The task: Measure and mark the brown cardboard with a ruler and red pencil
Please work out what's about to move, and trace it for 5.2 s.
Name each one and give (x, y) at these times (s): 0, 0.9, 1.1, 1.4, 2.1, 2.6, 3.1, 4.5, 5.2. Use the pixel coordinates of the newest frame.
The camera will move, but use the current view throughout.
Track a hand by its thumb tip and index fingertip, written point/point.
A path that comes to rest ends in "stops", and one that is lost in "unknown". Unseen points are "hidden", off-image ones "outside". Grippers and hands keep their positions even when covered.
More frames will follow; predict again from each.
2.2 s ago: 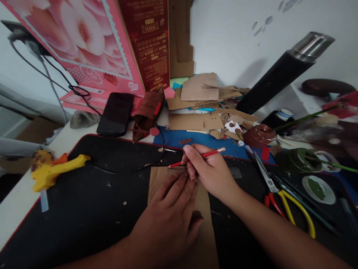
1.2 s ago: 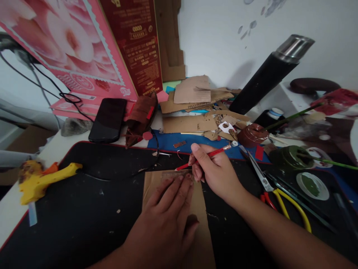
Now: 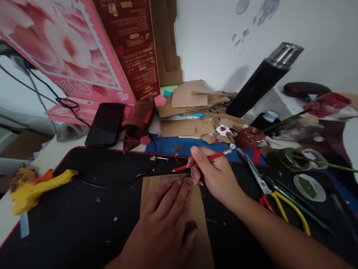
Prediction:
red pencil: (203, 160) (217, 175) (219, 179) (222, 180) (226, 178) (218, 170) (215, 169) (211, 169) (212, 169)
right hand: (190, 145)/(188, 165) (205, 159)/(187, 176) (201, 166)/(190, 185) (203, 166)/(193, 182) (204, 163)/(199, 183) (204, 154)/(199, 174) (200, 155)/(197, 174) (195, 156)/(194, 174) (196, 155)/(194, 174)

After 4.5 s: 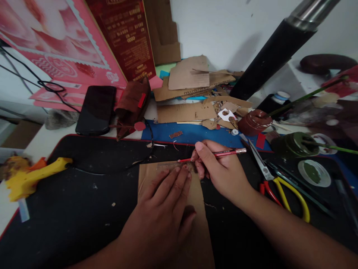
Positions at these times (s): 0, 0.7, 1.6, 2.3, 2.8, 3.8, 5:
red pencil: (211, 155) (212, 156) (212, 156) (212, 156) (219, 154) (225, 152) (229, 154)
clear plastic ruler: (190, 168) (191, 168) (191, 169) (191, 168) (192, 167) (193, 168) (196, 200)
left hand: (197, 208)/(194, 177) (198, 209)/(193, 177) (198, 208)/(193, 177) (198, 209)/(194, 177) (197, 208)/(195, 177) (194, 207)/(196, 180) (196, 241)/(203, 224)
right hand: (194, 141)/(193, 161) (194, 141)/(193, 161) (194, 142)/(193, 162) (195, 142)/(193, 162) (204, 137)/(200, 157) (211, 135)/(207, 156) (215, 137)/(209, 155)

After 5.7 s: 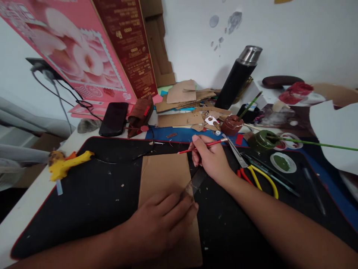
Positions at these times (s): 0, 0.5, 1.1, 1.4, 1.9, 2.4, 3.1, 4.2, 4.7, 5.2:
red pencil: (202, 146) (204, 144) (206, 143) (205, 144) (204, 143) (204, 143) (204, 142) (194, 157) stops
clear plastic ruler: (188, 191) (191, 185) (176, 186) (169, 188) (179, 184) (188, 178) (178, 190) (156, 198) stops
left hand: (185, 222)/(197, 208) (180, 208)/(192, 196) (151, 199)/(171, 187) (141, 200)/(163, 186) (163, 240)/(174, 196) (175, 223)/(184, 189) (166, 208)/(179, 190) (149, 201)/(160, 182) (148, 202)/(161, 184) (148, 199)/(160, 180)
right hand: (191, 134)/(190, 149) (194, 131)/(193, 146) (196, 130)/(195, 145) (194, 132)/(194, 146) (194, 132)/(193, 146) (193, 132)/(193, 146) (193, 131)/(193, 145) (182, 144)/(183, 161) (180, 144)/(180, 162) (180, 145)/(180, 163)

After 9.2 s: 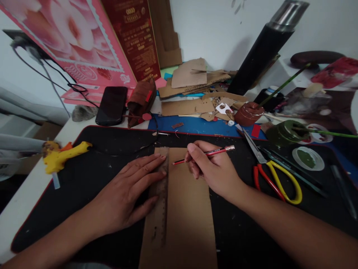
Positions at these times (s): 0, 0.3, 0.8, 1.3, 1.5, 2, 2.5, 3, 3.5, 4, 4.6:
red pencil: (203, 155) (203, 156) (203, 156) (203, 155) (203, 155) (202, 155) (201, 154) (200, 151) (200, 152) (198, 153) (196, 153)
right hand: (186, 143)/(186, 162) (187, 144)/(187, 162) (186, 144)/(186, 162) (186, 144)/(186, 162) (186, 143)/(186, 162) (185, 143)/(186, 162) (185, 139)/(186, 156) (186, 138)/(184, 153) (187, 137)/(186, 153) (183, 141)/(182, 153) (181, 143)/(180, 154)

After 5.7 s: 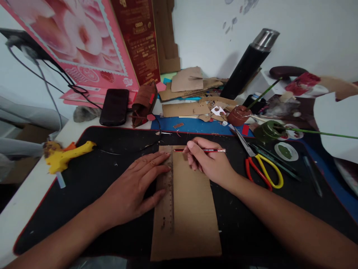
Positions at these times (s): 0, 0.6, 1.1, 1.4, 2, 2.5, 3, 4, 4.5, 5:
clear plastic ruler: (167, 188) (167, 188) (168, 188) (167, 188) (149, 202) stops
left hand: (163, 188)/(170, 172) (163, 188)/(170, 173) (163, 187)/(170, 172) (161, 183)/(166, 170) (157, 175)/(162, 170) stops
right hand: (186, 141)/(185, 155) (186, 143)/(187, 161) (185, 146)/(186, 163) (191, 138)/(189, 154) (187, 138)/(184, 150) (186, 139)/(184, 151) (187, 137)/(185, 150) (186, 143)/(186, 161) stops

